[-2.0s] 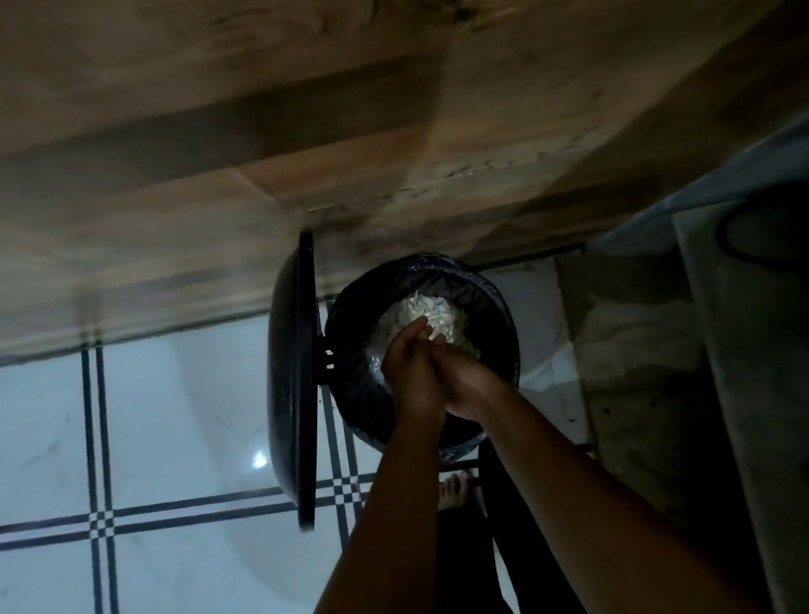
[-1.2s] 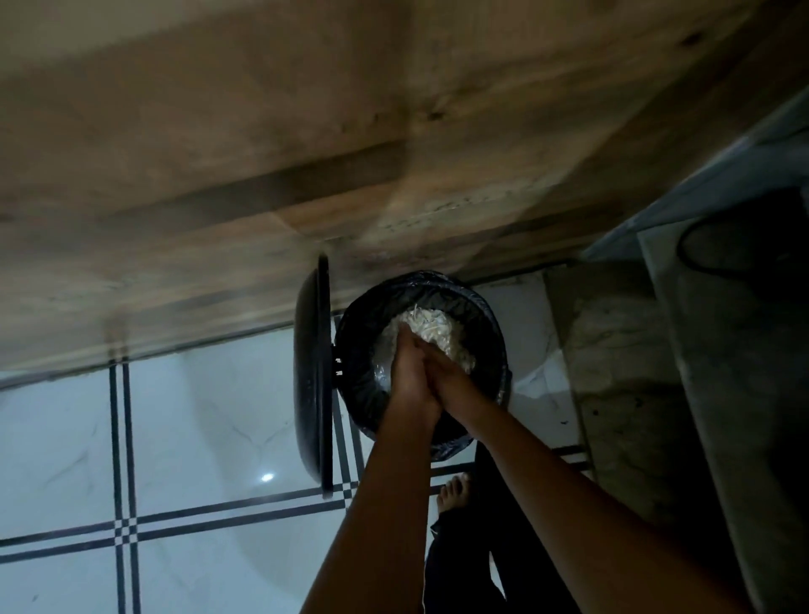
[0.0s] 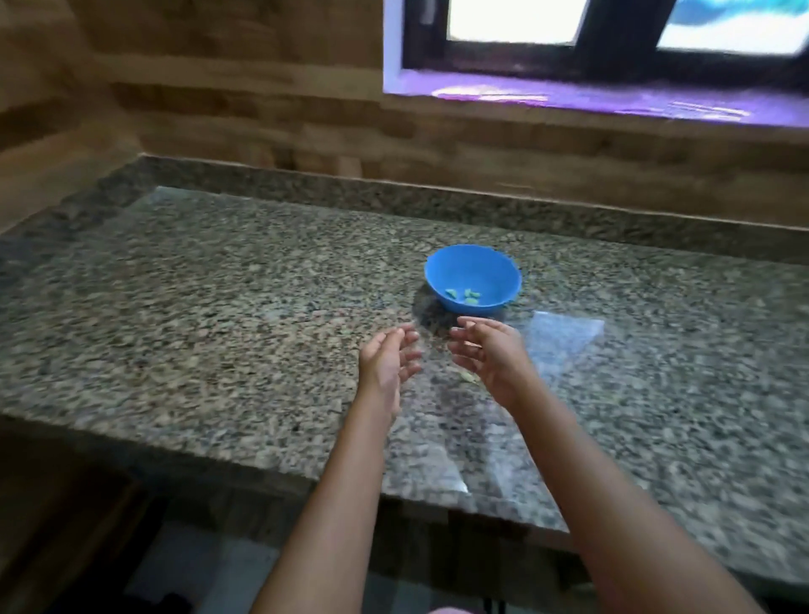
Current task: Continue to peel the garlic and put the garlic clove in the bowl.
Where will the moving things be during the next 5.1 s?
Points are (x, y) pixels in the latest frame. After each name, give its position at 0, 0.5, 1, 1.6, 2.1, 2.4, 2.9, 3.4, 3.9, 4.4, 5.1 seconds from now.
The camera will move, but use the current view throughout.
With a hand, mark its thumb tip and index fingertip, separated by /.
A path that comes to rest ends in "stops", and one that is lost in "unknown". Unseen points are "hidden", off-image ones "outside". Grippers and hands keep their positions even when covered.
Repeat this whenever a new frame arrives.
partial garlic bulb with stem: hidden (476, 342) (476, 342) (487, 347) (504, 352) (510, 353) (513, 359) (519, 356) (511, 362) stops
left hand: (400, 330)/(413, 328) (476, 374)/(474, 370) (475, 276)/(467, 275) (486, 354)/(480, 338) (496, 357)/(478, 330) (502, 352)/(505, 340) (510, 348)/(514, 344) (514, 357)/(515, 344) (509, 364)/(509, 353) (508, 369)/(507, 358) (507, 371)/(509, 361)
right hand: (465, 331)/(455, 322) (531, 342)/(519, 333) (525, 318)/(515, 309) (490, 348)/(489, 347) (505, 354)/(505, 350) (515, 354)/(509, 350) (521, 356)/(513, 361) (513, 358)/(513, 359) (508, 367)/(509, 367) (505, 365)/(514, 371) (503, 374)/(517, 374)

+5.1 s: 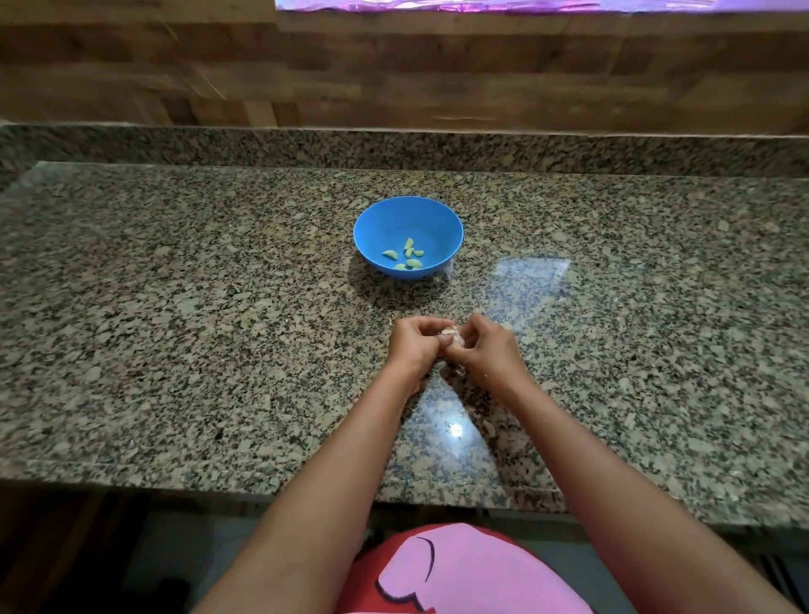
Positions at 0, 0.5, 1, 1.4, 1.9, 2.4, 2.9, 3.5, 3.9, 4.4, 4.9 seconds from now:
partial garlic bulb with stem: (451, 335) (450, 333) (448, 333) (448, 336) (447, 331) (433, 326) (429, 329) (424, 332) stops
plump garlic clove: hidden hidden hidden hidden hidden (451, 322) (458, 316) (479, 315) (489, 325) (500, 337) (510, 349)
left hand: (451, 339)/(453, 327) (452, 330)/(450, 324) (449, 331)/(448, 324) (449, 331)/(451, 324) (446, 326)/(447, 322) (437, 313)/(429, 309) (453, 305)/(452, 303) (476, 313)/(479, 311) (502, 372)/(474, 327) (501, 374)/(472, 329) (488, 353)/(481, 337)
right hand: (445, 343)/(460, 341) (451, 344)/(450, 336) (444, 340)/(448, 334) (449, 338)/(451, 337) (454, 323)/(451, 331) (451, 324)/(453, 330) (454, 322)/(460, 316) (474, 321)/(472, 318) (515, 351)/(518, 348) (516, 344)/(508, 344) (516, 355)/(511, 355)

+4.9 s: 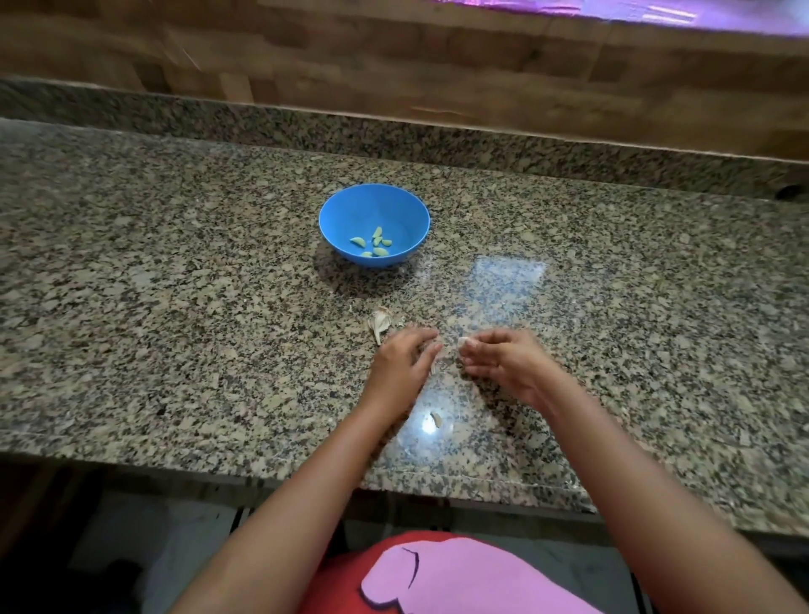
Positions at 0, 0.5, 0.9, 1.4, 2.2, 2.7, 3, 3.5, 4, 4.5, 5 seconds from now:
plump garlic clove: (464, 342) (451, 337) (442, 341) (451, 328) (445, 336) (447, 338) (445, 337) (443, 330) (445, 326) (442, 322) (448, 330)
left hand: (441, 344)/(438, 329) (447, 331)/(447, 332) (437, 343)/(437, 342) (443, 345)/(441, 349) (439, 335)/(441, 330) (444, 340)/(448, 325) (439, 328)/(440, 345) (443, 321)/(450, 327) (443, 315)/(447, 332) (439, 311)/(438, 334) (441, 334)/(440, 332)
right hand: (468, 348)/(464, 348) (454, 342)/(446, 340) (443, 350)/(437, 347) (454, 331)/(447, 330) (446, 337)/(433, 340) (447, 345)/(445, 345) (448, 346)/(446, 342) (443, 337)/(443, 337) (447, 331)/(449, 333) (444, 330)/(444, 329) (451, 336)/(445, 326)

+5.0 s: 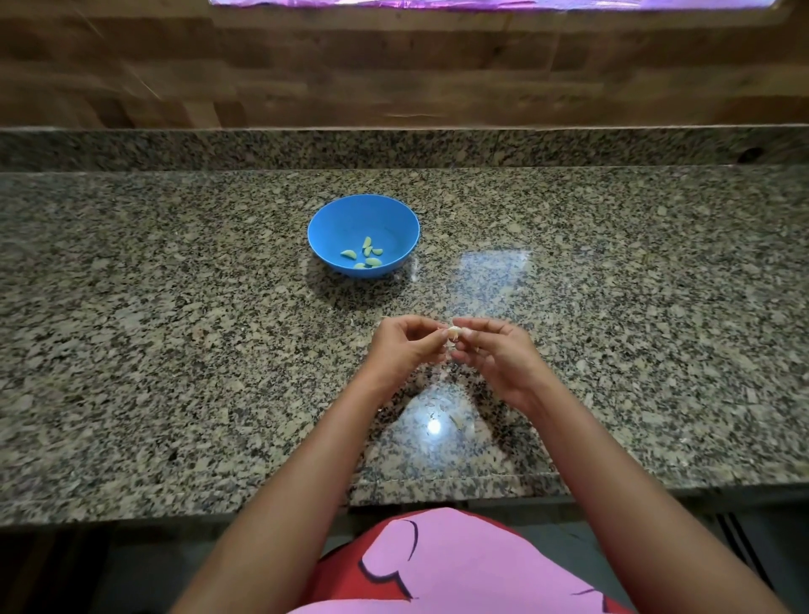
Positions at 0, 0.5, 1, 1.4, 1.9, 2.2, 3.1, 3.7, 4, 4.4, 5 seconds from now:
plump garlic clove: (455, 332) (456, 327) (458, 332) (460, 328) (457, 334) (455, 342) (460, 345) (458, 348) (459, 350) (459, 350) (463, 345)
left hand: (449, 336)/(447, 335) (454, 335)/(452, 330) (453, 335)/(452, 337) (452, 330)/(445, 333) (460, 335)/(457, 339) (446, 340)/(449, 346) (446, 337)/(453, 345) (457, 346)/(453, 348) stops
right hand: (459, 337)/(451, 328) (458, 331)/(458, 319) (462, 331)/(457, 326) (455, 339)/(452, 325) (461, 340)/(458, 333) (461, 350)/(459, 343) (465, 350)/(459, 344) (459, 350)/(460, 345) (461, 352)/(460, 346) (462, 353)/(460, 348) (466, 344)/(458, 332)

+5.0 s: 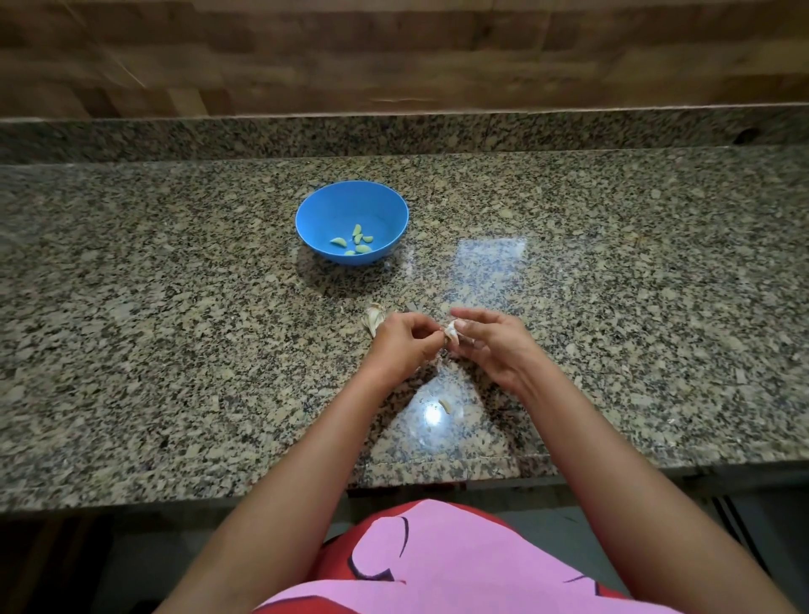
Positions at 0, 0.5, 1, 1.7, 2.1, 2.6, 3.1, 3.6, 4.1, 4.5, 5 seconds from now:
plump garlic clove: (453, 330) (461, 326) (453, 321) (450, 323) (360, 324) (358, 329) stops
papery garlic skins: hidden hidden (449, 343) (449, 343) (449, 343) (449, 343) (442, 348) (434, 353) (427, 358) (405, 401) (369, 434)
left hand: (442, 335)/(445, 338) (432, 335)/(432, 330) (452, 322)/(447, 322) (452, 323)/(448, 320) (368, 321)/(361, 324) (384, 338)/(367, 327) (475, 342)/(418, 291) (434, 361)/(442, 342) (398, 358)/(394, 345) (395, 352)/(390, 344) (341, 362)/(357, 358)
right hand: (455, 329)/(447, 318) (465, 329)/(466, 312) (458, 320)/(470, 299) (461, 326)/(472, 307) (425, 313)/(428, 309) (432, 309)/(428, 308) (487, 311)/(477, 309) (467, 330)/(463, 312) (430, 387)/(459, 322) (417, 380)/(449, 322) (400, 377)/(425, 322)

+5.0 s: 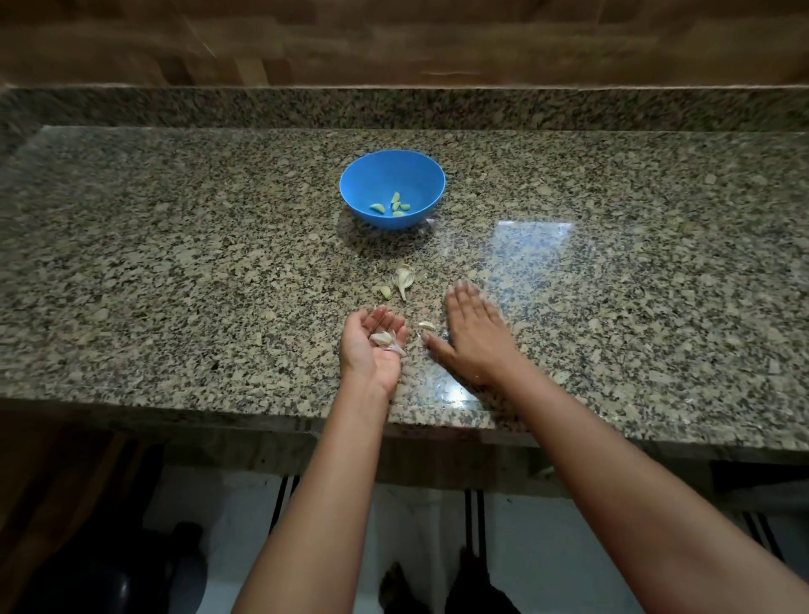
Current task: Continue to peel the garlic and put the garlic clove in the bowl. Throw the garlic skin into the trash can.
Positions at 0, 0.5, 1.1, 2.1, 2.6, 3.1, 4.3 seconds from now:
papery garlic skins: (386, 341) (410, 372) (451, 385) (485, 438) hidden hidden outside
left hand: (370, 312)/(384, 309) (373, 334)/(384, 326) (434, 344)/(434, 331) (448, 364)/(449, 355) (487, 365)/(477, 366) (398, 347)/(404, 364) outside
right hand: (422, 332)/(451, 286) (441, 363)/(418, 337) (481, 320)/(470, 317) (491, 356)/(480, 352) (514, 347)/(513, 337) (437, 351)/(430, 341) outside

